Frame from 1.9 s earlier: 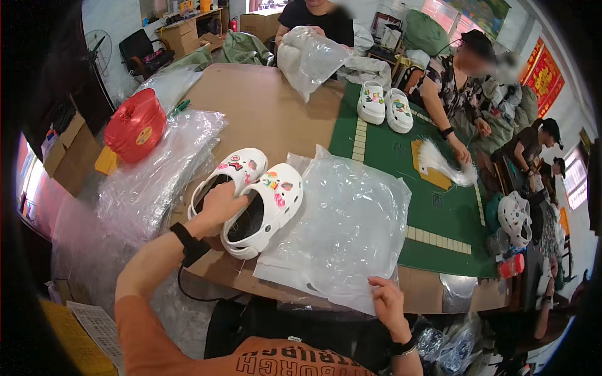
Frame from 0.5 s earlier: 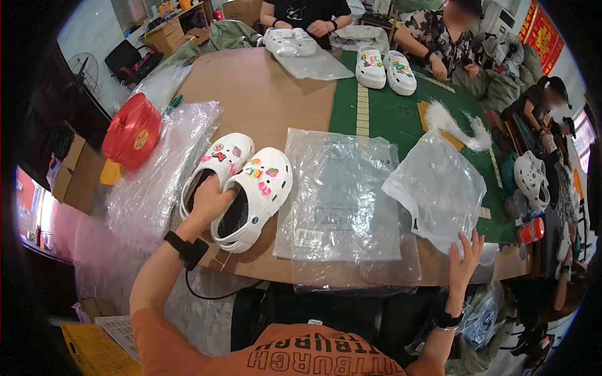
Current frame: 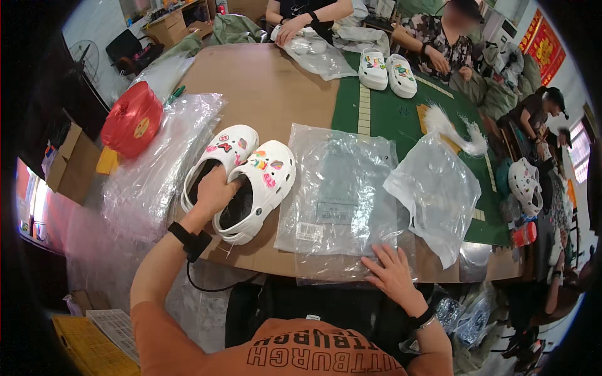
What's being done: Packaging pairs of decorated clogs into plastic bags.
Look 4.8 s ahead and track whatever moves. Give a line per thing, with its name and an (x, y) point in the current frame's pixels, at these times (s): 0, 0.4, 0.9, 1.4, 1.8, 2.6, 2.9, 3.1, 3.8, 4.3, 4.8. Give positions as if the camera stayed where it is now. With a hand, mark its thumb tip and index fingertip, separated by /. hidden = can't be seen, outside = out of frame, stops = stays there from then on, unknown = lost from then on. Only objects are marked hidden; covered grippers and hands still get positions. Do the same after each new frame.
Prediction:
pair of white clogs with pink charms: (239, 180) (239, 185) (243, 179) (242, 183) (250, 186) (286, 244) (283, 234) (283, 235) (288, 230) (281, 234) (277, 235)
clear plastic bag: (343, 266) (344, 234) (360, 197) (347, 195) (367, 210) (316, 175) (314, 182) (316, 181) (321, 179) (318, 175) (313, 167)
left hand: (238, 182)/(230, 171) (239, 185)/(229, 177) (245, 179)/(235, 169) (235, 179)/(230, 174) (185, 197)/(196, 180) (277, 252)/(280, 230) (281, 240)/(274, 224) (282, 241)/(274, 227) (298, 246)/(282, 226) (244, 208)/(247, 192) (261, 193)/(268, 182)
right hand: (368, 278)/(366, 258) (367, 248)/(364, 245) (413, 163)/(399, 167) (383, 175)/(380, 163) (349, 187)/(347, 176) (358, 233)/(347, 215) (347, 244)/(333, 222) (333, 239)/(320, 217) (322, 250)/(316, 232) (301, 213)/(282, 191) (272, 195)/(273, 191)

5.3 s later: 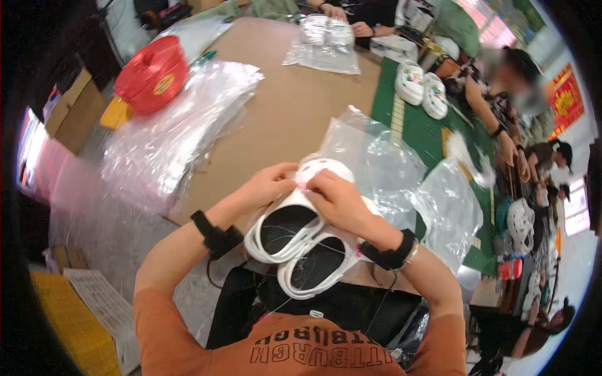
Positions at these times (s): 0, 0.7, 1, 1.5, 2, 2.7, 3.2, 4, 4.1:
pair of white clogs with pink charms: (309, 230) (316, 226) (325, 226) (320, 234) (325, 236) (324, 231) (321, 224) (332, 195) (332, 197)
clear plastic bag: (356, 164) (363, 175) (371, 174) (353, 170) (347, 173) (351, 178) (353, 175) (357, 156) (358, 158)
left hand: (293, 184)/(297, 173) (280, 173)/(284, 168) (273, 171)/(278, 169) (250, 205)/(252, 205) (265, 237)/(268, 227) (323, 245)/(301, 230) (312, 230)/(297, 219) (323, 203)/(310, 207) (321, 200)/(309, 204)
right hand: (310, 193)/(312, 190) (306, 204)/(306, 196) (306, 214)/(308, 199) (314, 213)/(314, 195) (392, 265)/(397, 256) (371, 252)/(375, 241) (375, 235)/(377, 229) (370, 257)/(372, 251) (369, 258)/(371, 253)

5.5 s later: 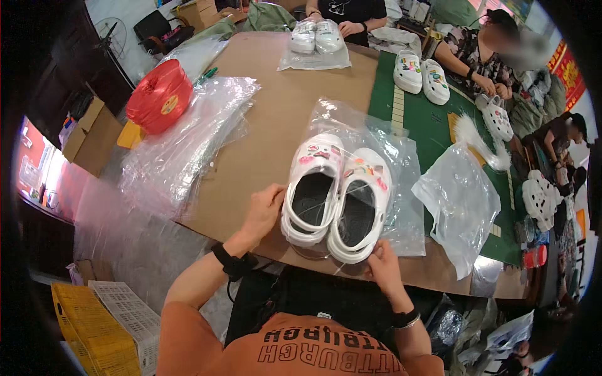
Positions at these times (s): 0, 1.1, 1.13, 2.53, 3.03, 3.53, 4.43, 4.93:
pair of white clogs with pink charms: (337, 196) (373, 124) (375, 121) (358, 166) stops
clear plastic bag: (343, 169) (385, 97) (385, 91) (354, 187) (354, 186) (349, 187) (354, 187) (354, 188)
left hand: (284, 193)/(287, 188) outside outside (331, 258)/(345, 249) (337, 229)/(339, 205) (355, 249)/(372, 237) (279, 216)/(287, 201) (271, 229)/(287, 225)
right hand: (369, 255)/(371, 250) (512, 60)/(502, 48) (514, 56)/(503, 43) (396, 253)/(396, 248) (402, 255)/(401, 248) (381, 265)/(393, 248) (399, 256)/(405, 238) (399, 265)/(396, 253)

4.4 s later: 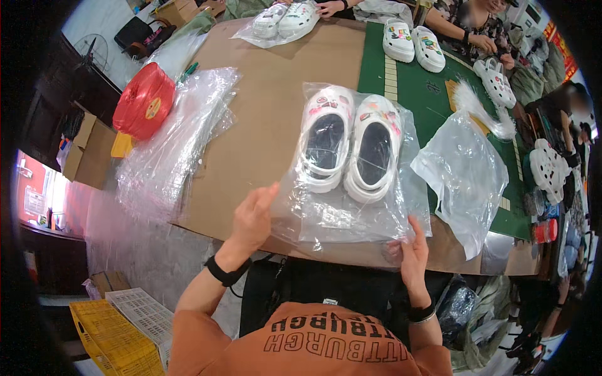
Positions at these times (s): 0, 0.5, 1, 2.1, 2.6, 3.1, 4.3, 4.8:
pair of white clogs with pink charms: (349, 143) (349, 146) (348, 144) (349, 144) (349, 144) (350, 148) (528, 300) (486, 327)
clear plastic bag: (344, 167) (345, 169) (344, 169) (346, 163) (348, 161) (356, 162) (526, 304) (485, 327)
left hand: (270, 206)/(274, 190) (263, 221)/(278, 216) (266, 224)/(278, 215) (267, 208)/(265, 202) (325, 215)/(337, 206) (337, 221)/(346, 216) (378, 248)/(391, 248) (374, 282)/(386, 281)
right hand: (402, 237)/(408, 216) (403, 246)/(399, 233) (399, 247)/(397, 235) (398, 231)/(398, 231) (398, 223)/(392, 215) (341, 188)/(320, 202) (521, 317)/(522, 309) (466, 331)/(474, 329)

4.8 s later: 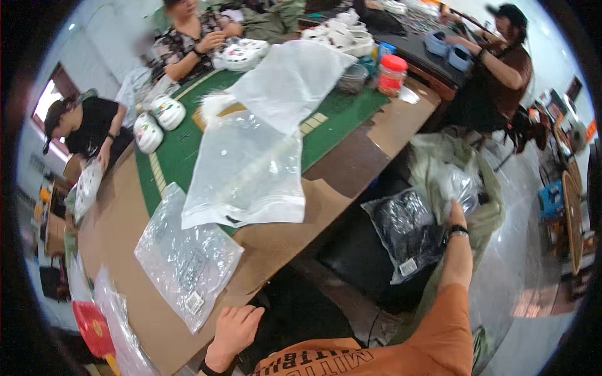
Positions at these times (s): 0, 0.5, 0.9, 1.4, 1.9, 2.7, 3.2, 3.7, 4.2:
frosted plastic bag with white edge: (246, 171) (246, 171) (236, 175) (201, 204) (178, 252) (89, 219) stops
frosted plastic bag with printed label: (287, 83) (287, 83) (287, 83) (287, 83) (287, 83) (292, 82) (281, 87) (158, 194) (192, 238)
left hand: (254, 318)/(259, 310) (224, 302)/(224, 291) (184, 226)/(171, 212) (166, 260)/(163, 244) (189, 274)/(177, 253) unknown
right hand: (448, 209)/(451, 200) (399, 163)/(398, 151) (297, 186)/(300, 161) (291, 213)/(286, 183) (243, 243)/(227, 221) (325, 102)/(329, 105) (316, 94)/(317, 95) (200, 248)/(169, 247) (218, 161)/(219, 147)

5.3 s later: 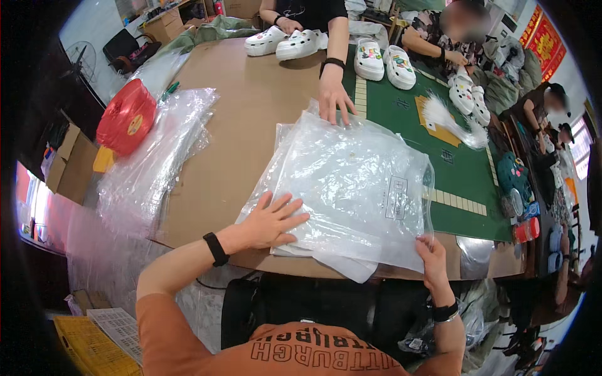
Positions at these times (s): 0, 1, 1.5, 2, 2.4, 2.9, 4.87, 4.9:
frosted plastic bag with printed label: (353, 193) (315, 139) (319, 163) (313, 168) (313, 168) (313, 168) hidden hidden
frosted plastic bag with white edge: hidden (421, 78) (421, 78) (421, 99) (402, 88) (435, 70) (313, 157) (313, 159)
left hand: (293, 240)/(306, 217) (326, 209)/(314, 166) (301, 234)/(313, 222) (264, 194)/(269, 187) (330, 222)/(340, 198) (314, 92)/(297, 83) (257, 217)/(251, 177) (254, 226)/(250, 188)
right hand: (418, 242)/(416, 237) (347, 215)/(344, 201) (397, 210)/(390, 196) (424, 129)/(427, 119) (431, 114)/(429, 112) (439, 114)/(426, 90) (398, 216)/(397, 211) (392, 224)/(390, 219)

